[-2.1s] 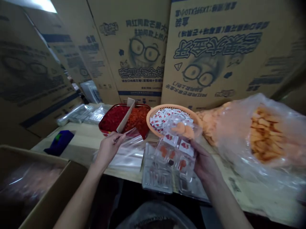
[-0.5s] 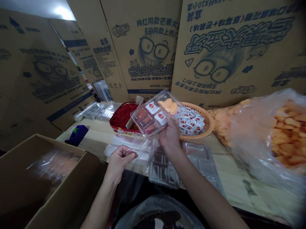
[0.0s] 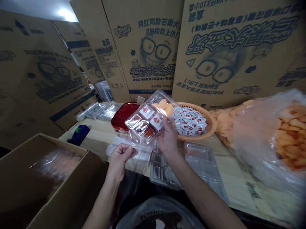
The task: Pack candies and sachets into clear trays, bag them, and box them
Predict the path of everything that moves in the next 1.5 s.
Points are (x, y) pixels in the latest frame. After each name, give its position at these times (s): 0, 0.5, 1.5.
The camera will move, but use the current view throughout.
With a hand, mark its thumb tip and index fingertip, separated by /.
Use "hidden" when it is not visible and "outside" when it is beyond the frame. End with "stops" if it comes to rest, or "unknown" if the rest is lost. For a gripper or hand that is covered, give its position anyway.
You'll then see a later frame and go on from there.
filled clear candy tray: (151, 117) (155, 122) (145, 140)
clear plastic bag: (136, 162) (135, 162) (139, 171)
left hand: (132, 147)/(129, 149) (129, 146)/(126, 148) (133, 141)/(136, 138)
right hand: (164, 118)/(166, 118) (164, 122)/(166, 119) (155, 131)/(154, 126)

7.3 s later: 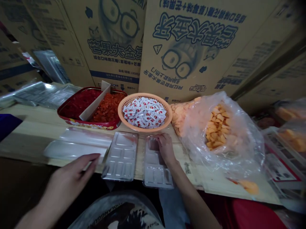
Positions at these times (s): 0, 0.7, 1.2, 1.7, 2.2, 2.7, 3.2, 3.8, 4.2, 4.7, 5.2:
clear compartment tray: (157, 162) (157, 158) (156, 158) (167, 172) (169, 174) (157, 159) (156, 161) (155, 164) (149, 168) (116, 159) (75, 151)
pair of mango-shaped candies: hidden hidden hidden (167, 140) (163, 144) (160, 147) (156, 146) (151, 145) (141, 141) (112, 138) (67, 136)
pair of mango-shaped candies: hidden hidden hidden hidden hidden hidden hidden hidden (156, 140) (123, 136) (78, 132)
right hand: (158, 137)/(155, 137) (218, 131)/(214, 128) (223, 137)/(217, 134) (171, 151)/(167, 149) (163, 150)/(159, 149) (231, 133)/(227, 131) (229, 135)/(225, 133) (225, 123)/(223, 124) (162, 135)/(162, 132) (129, 126)/(128, 125) (100, 119)/(98, 117)

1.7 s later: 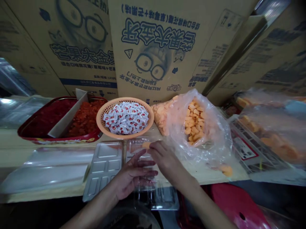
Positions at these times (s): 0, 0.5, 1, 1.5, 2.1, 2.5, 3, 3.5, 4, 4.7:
clear compartment tray: (151, 178) (153, 180) (142, 166) (141, 169) (139, 172) (132, 179) (94, 178) (42, 180) (36, 172) (32, 172)
pair of mango-shaped candies: (147, 146) (145, 149) (144, 152) (139, 152) (134, 152) (122, 152) (88, 154) (30, 163) (19, 159) (12, 163)
pair of mango-shaped candies: hidden hidden hidden hidden hidden (135, 148) (100, 150) (45, 155) (33, 151) (26, 154)
left hand: (148, 171)/(146, 151) (152, 177)/(149, 155) (145, 173)/(137, 155) unknown
right hand: (152, 156)/(148, 155) (145, 156)/(140, 156) (205, 126)/(202, 125) (204, 128)/(201, 127) (198, 119)/(197, 119) (140, 141)/(141, 138) (108, 137)/(107, 136) (77, 133)/(74, 131) (87, 129)/(85, 132) (81, 131)/(80, 130)

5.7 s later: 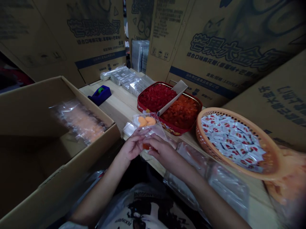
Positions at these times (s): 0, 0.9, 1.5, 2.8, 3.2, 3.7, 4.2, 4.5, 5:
clear compartment tray: (149, 137) (145, 135) (145, 133) (146, 136) (160, 148) (174, 162) (181, 165) (184, 165) (180, 167)
pair of mango-shaped candies: (142, 121) (137, 120) (134, 119) (138, 122) (152, 129) (168, 138) (176, 140) (178, 140) (175, 141)
pair of mango-shaped candies: (151, 120) (145, 118) (142, 117) (146, 121) (161, 129) (179, 140) (186, 142) (188, 142) (186, 144)
small orange gummies: (147, 146) (144, 145) (146, 141) (148, 147) (162, 159) (175, 175) (181, 175) (185, 178) (181, 180)
dark red gummy: hidden hidden hidden (154, 138) (163, 164) (174, 182) (181, 182) (184, 184) (180, 186)
white and red sachet: hidden hidden hidden hidden hidden hidden (231, 130) (182, 156) (173, 158)
left hand: (144, 138)/(144, 126) (139, 136)/(138, 126) (136, 133)/(136, 125) (140, 137)/(139, 127) (151, 147)/(152, 134) (164, 156)/(166, 144) (171, 151)/(174, 147) (170, 145)/(180, 149) (169, 149)/(175, 150)
right hand: (150, 151)/(142, 145) (151, 142)/(149, 143) (154, 108)/(153, 110) (156, 137)/(154, 137) (185, 154)/(181, 153) (216, 129)/(219, 125) (225, 131)/(225, 134) (189, 155)/(186, 155) (212, 126)/(213, 127)

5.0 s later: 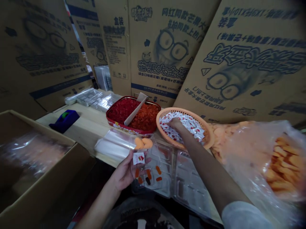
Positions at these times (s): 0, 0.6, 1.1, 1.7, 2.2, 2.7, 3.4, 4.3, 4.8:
clear compartment tray: (146, 163) (143, 164) (126, 169) (120, 166) (127, 167) (132, 167) (165, 164) (172, 165) (186, 129)
clear plastic tray lid: (160, 170) (160, 170) (159, 170) (159, 168) (133, 165) (135, 166) (165, 162) (170, 163) (184, 127)
pair of mango-shaped candies: (139, 143) (136, 144) (119, 150) (113, 147) (119, 148) (125, 148) (164, 140) (171, 141) (201, 112)
pair of mango-shaped candies: (147, 142) (144, 143) (128, 148) (122, 145) (126, 147) (131, 148) (174, 144) (182, 146) (209, 121)
small orange gummies: (148, 174) (144, 175) (128, 180) (123, 176) (129, 176) (133, 181) (162, 175) (167, 176) (178, 135)
dark red gummy: (148, 181) (144, 181) hidden hidden hidden hidden (159, 180) (164, 179) (173, 135)
white and red sachet: (139, 158) (135, 159) (119, 165) (114, 162) (120, 162) (124, 164) (159, 154) (165, 155) (186, 118)
white and red sachet: hidden (146, 155) (133, 160) (127, 157) (132, 159) (138, 161) (174, 162) (181, 164) (198, 133)
clear plastic bag: hidden hidden hidden hidden hidden hidden (124, 148) (126, 147) (135, 144)
left hand: (134, 151)/(141, 150) (133, 155)/(137, 152) (116, 162)/(119, 155) (111, 160)/(114, 154) (110, 154)/(123, 154) (123, 167)/(125, 152) (136, 140)/(138, 138) (136, 138)/(137, 138) (134, 139)/(130, 139)
right hand: (169, 123)/(170, 123) (152, 152)/(153, 156) (156, 144)/(155, 142) (158, 143)/(156, 142) (122, 135)/(121, 138) (129, 136)/(131, 132) (175, 153)/(174, 149) (183, 155)/(182, 152) (205, 127)/(201, 123)

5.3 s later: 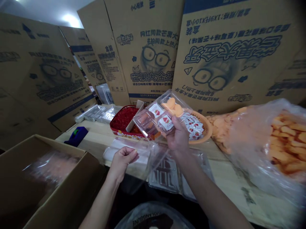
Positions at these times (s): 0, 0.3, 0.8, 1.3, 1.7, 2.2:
clear compartment tray: (160, 116) (155, 119) (155, 125) (155, 129) (153, 131) (147, 141)
clear plastic tray lid: (160, 114) (155, 118) (155, 124) (155, 128) (153, 130) (147, 140)
pair of mango-shaped candies: (170, 104) (164, 107) (159, 110) (155, 113) (153, 114) (146, 122)
pair of mango-shaped candies: (177, 110) (171, 114) (168, 116) (164, 117) (162, 118) (155, 123)
small orange gummies: (147, 122) (144, 127) (148, 137) (151, 143) (148, 145) (146, 156)
white and red sachet: (156, 111) (151, 116) (149, 122) (147, 126) (146, 128) (141, 135)
white and red sachet: (166, 122) (161, 126) (161, 129) (161, 131) (159, 133) (154, 139)
clear plastic bag: (146, 159) (143, 161) (139, 163) (141, 171) (139, 173) (144, 178)
left hand: (137, 151)/(134, 154) (135, 150)/(132, 154) (130, 148)/(130, 152) (131, 145)/(132, 146) (134, 147)/(130, 140) (139, 152)/(141, 150)
right hand: (172, 116)/(171, 113) (168, 120)/(169, 119) (165, 123)/(166, 120) (162, 124)/(162, 120) (161, 126)/(161, 121) (153, 131)/(156, 129)

